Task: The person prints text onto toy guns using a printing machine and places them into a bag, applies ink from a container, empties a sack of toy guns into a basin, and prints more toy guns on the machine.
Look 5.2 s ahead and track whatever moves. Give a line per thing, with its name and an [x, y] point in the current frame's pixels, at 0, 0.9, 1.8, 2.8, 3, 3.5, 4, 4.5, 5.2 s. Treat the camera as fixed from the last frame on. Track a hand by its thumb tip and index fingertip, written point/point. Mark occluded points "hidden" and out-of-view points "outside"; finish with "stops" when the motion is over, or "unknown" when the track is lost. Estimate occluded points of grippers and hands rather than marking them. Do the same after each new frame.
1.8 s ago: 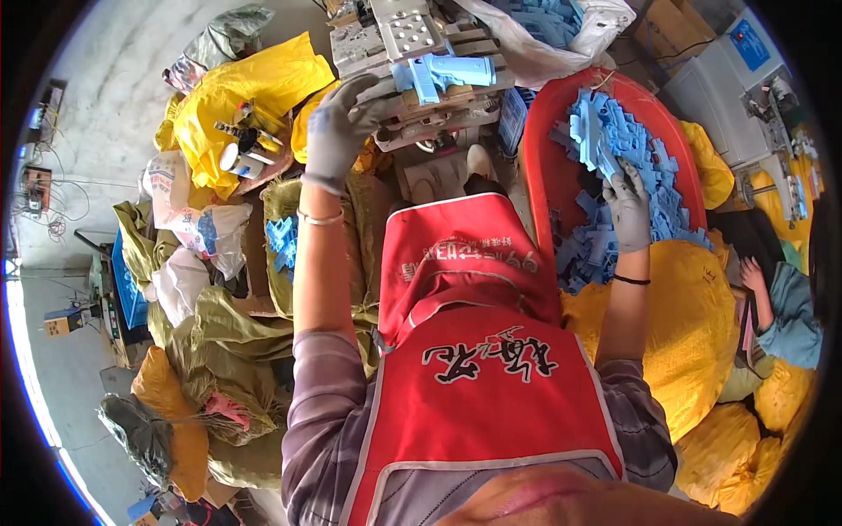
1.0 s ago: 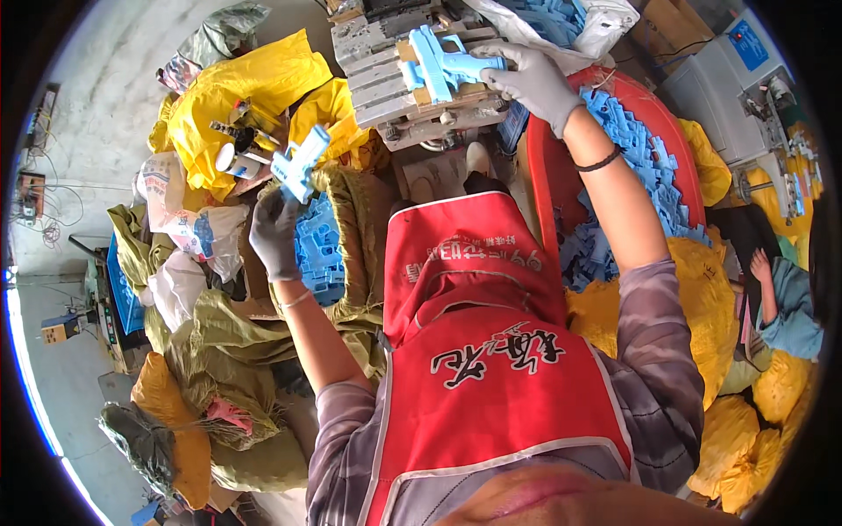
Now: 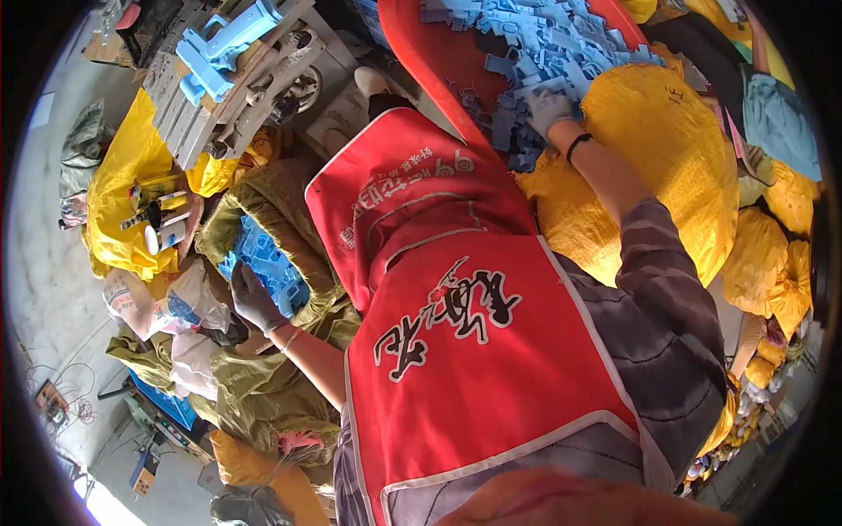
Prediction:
light blue toy gun: [218, 50] [218, 50] [252, 35] hidden hidden hidden hidden hidden hidden
light blue toy gun: hidden hidden [476, 2] [212, 58] [212, 58] [212, 58] [212, 58] [212, 53] [199, 255]
light blue toy gun: hidden hidden hidden hidden hidden [501, 71] [486, 51] outside [218, 54]
left hand: [245, 266]/[239, 262] [253, 244]/[251, 238] [197, 97]/[175, 84] [223, 297]/[213, 297] [226, 281]/[218, 278] [244, 258]/[239, 251] [210, 221]/[202, 212] [209, 92]/[189, 73] [214, 282]/[206, 283]
right hand: [538, 118]/[535, 95] [539, 88]/[527, 78] [497, 22]/[496, 1] [474, 14]/outside [523, 72]/[529, 67] [492, 83]/[509, 64] [498, 71]/[496, 44] outside [304, 9]/outside

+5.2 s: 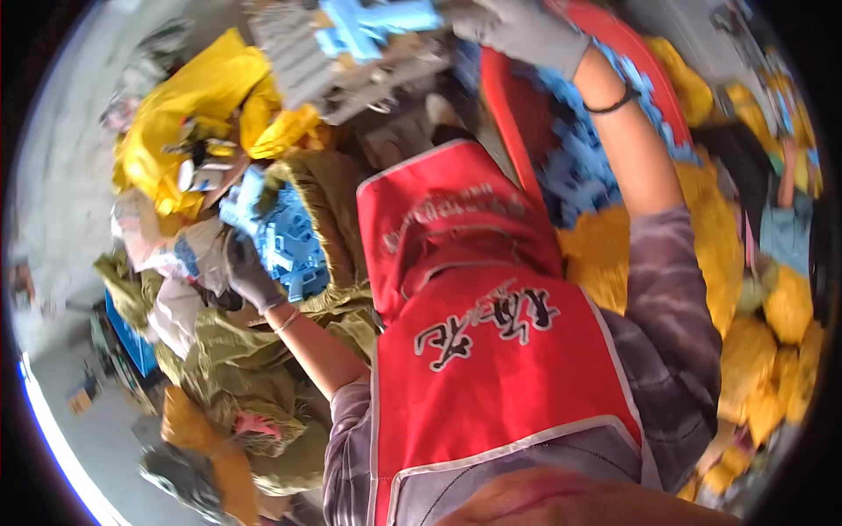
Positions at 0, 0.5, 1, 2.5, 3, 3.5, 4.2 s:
light blue toy gun: [368, 24] [368, 24] [368, 24] [250, 130] hidden hidden hidden
light blue toy gun: hidden hidden [569, 138] [371, 18] [360, 22] stops
left hand: [245, 235]/[235, 233] [277, 222]/[271, 215] [282, 220]/[279, 212] [247, 170]/[230, 165] [252, 254]/[243, 249] [291, 214]/[288, 205] [287, 198]/[283, 189]
right hand: [459, 24]/outside [579, 198]/[570, 189] [576, 165]/[573, 145] [421, 26]/outside [572, 76]/[563, 59] [553, 132]/[556, 119] [610, 168]/[606, 151]

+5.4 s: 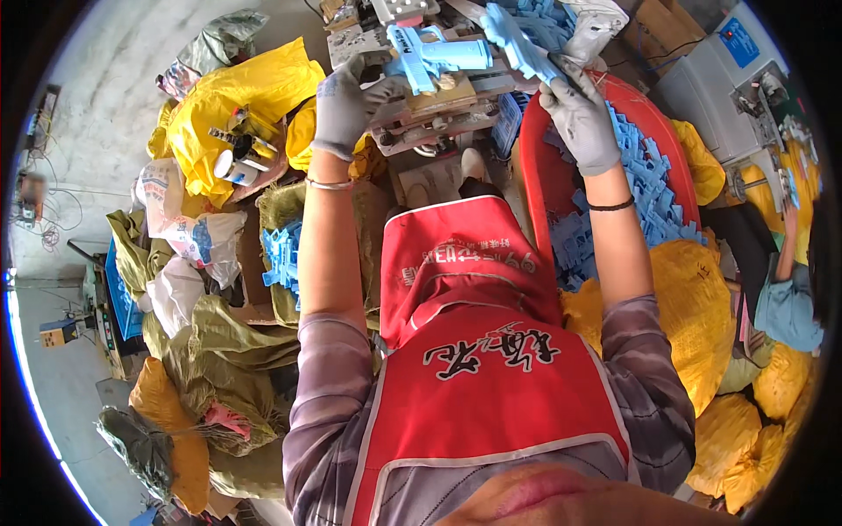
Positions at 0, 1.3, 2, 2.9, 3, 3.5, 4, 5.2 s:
light blue toy gun: [518, 47] [438, 76] [438, 76] [406, 71] [359, 93] [291, 229] hidden hidden
light blue toy gun: hidden hidden hidden [524, 79] [475, 68] [452, 77] stops
left hand: [393, 84]/[380, 65] [314, 224]/[310, 217] [341, 165]/[337, 154] [378, 104]/[364, 83] [340, 130]/[325, 114] [280, 262]/[273, 253] [314, 229]/[309, 221] [300, 200]/[294, 189]
right hand: [562, 83]/[553, 64] [605, 186]/[600, 169] [645, 215]/[633, 205] [562, 121]/[556, 105] [522, 102]/[518, 82] [537, 78]/[533, 66] [573, 221]/[582, 211] [590, 199]/[581, 190]

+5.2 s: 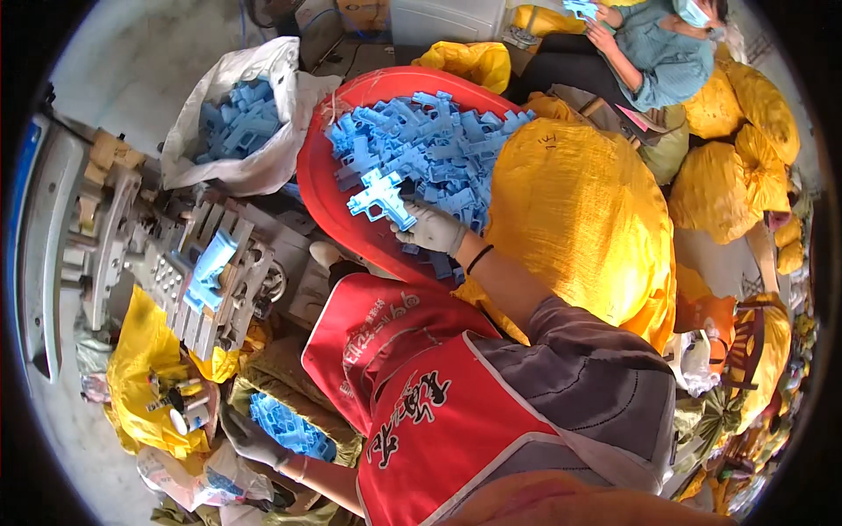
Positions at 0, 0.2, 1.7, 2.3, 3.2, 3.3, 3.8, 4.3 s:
light blue toy gun: [380, 196] [397, 182] [209, 255] [209, 255] [209, 255] [209, 255] [202, 257] [225, 413]
light blue toy gun: hidden hidden hidden hidden [415, 185] [411, 184] [302, 176] [209, 260]
left hand: [227, 406]/[218, 400] [220, 385]/[203, 374] [244, 432]/[239, 428] [255, 385]/[249, 381] [213, 380]/[198, 372] [205, 352]/[191, 344] [208, 292]/[187, 281] [242, 433]/[233, 432]
right hand: [413, 203]/[401, 203] [411, 220]/[405, 209] [417, 178]/[418, 172] [457, 220]/[450, 208] [420, 215]/[420, 202] [433, 194]/[422, 190] [343, 187]/[326, 174] [242, 236]/[214, 235]

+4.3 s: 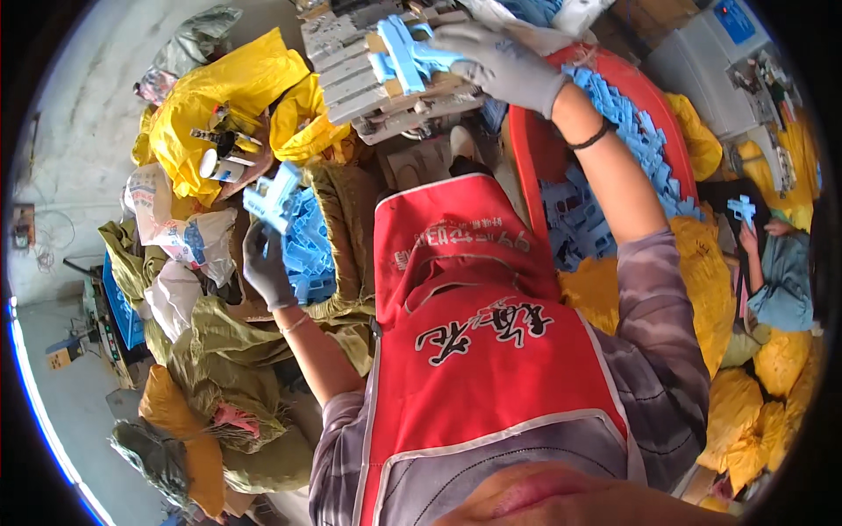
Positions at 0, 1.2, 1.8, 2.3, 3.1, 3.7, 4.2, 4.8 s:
light blue toy gun: [409, 55] [411, 54] [411, 54] [411, 54] [288, 93] hidden hidden hidden
light blue toy gun: hidden hidden hidden [567, 163] [411, 46] [416, 55] stops
left hand: [270, 229]/[260, 223] [315, 214]/[312, 205] [319, 218]/[316, 208] [313, 133]/[309, 117] [282, 131]/[268, 120] [265, 246]/[258, 242] [316, 214]/[314, 209] [310, 175]/[307, 164]
right hand: [457, 64]/[433, 41] [593, 184]/[592, 184] [558, 187]/[567, 177] [557, 183]/[575, 160] [452, 61]/[422, 35] [581, 146]/[581, 143] [570, 191]/[571, 177] [597, 193]/[592, 174]

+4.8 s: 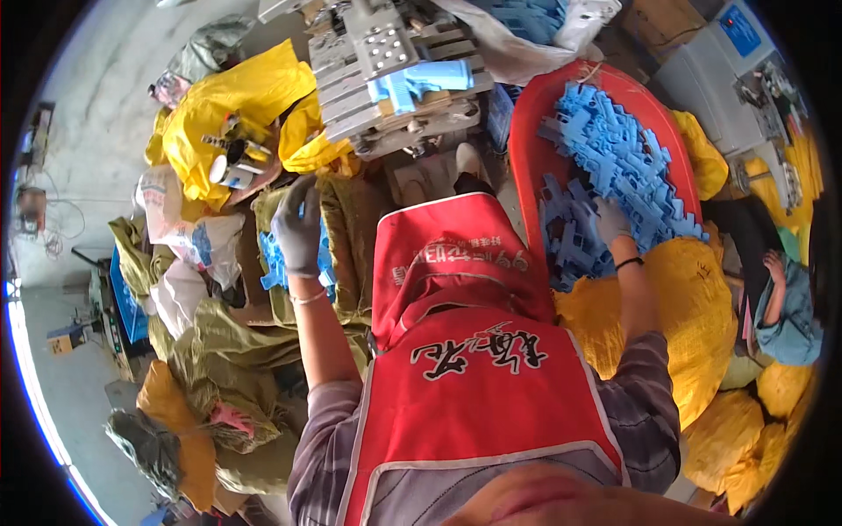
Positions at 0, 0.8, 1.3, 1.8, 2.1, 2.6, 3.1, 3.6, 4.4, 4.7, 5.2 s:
light blue toy gun: [416, 83] [343, 74] [272, 230] hidden hidden hidden hidden hidden hidden hidden hidden
light blue toy gun: hidden [503, 71] [411, 78] [411, 78] [411, 78] [411, 78] [411, 78] [372, 76] hidden hidden hidden
light blue toy gun: hidden hidden hidden hidden hidden [591, 213] [582, 194] [507, 77] [402, 75] stops
left hand: [312, 189]/[310, 178] [322, 111]/[306, 92] [261, 255]/[257, 251] [310, 236]/[308, 228] [317, 241]/[315, 233] [316, 222]/[314, 212] [343, 126]/[337, 108] [353, 109]/[336, 89] [270, 256]/[265, 249] [296, 238]/[294, 234] [308, 229]/[308, 222]
right hand: [600, 217]/[596, 198] [549, 109]/[550, 85] [473, 66]/[468, 45] [555, 220]/[555, 213] [543, 213]/[536, 200] [595, 224]/[606, 209] [600, 202]/[605, 183] [550, 105]/[553, 87] [556, 143]/[560, 146] [570, 245]/[571, 242] [553, 239]/[561, 227]

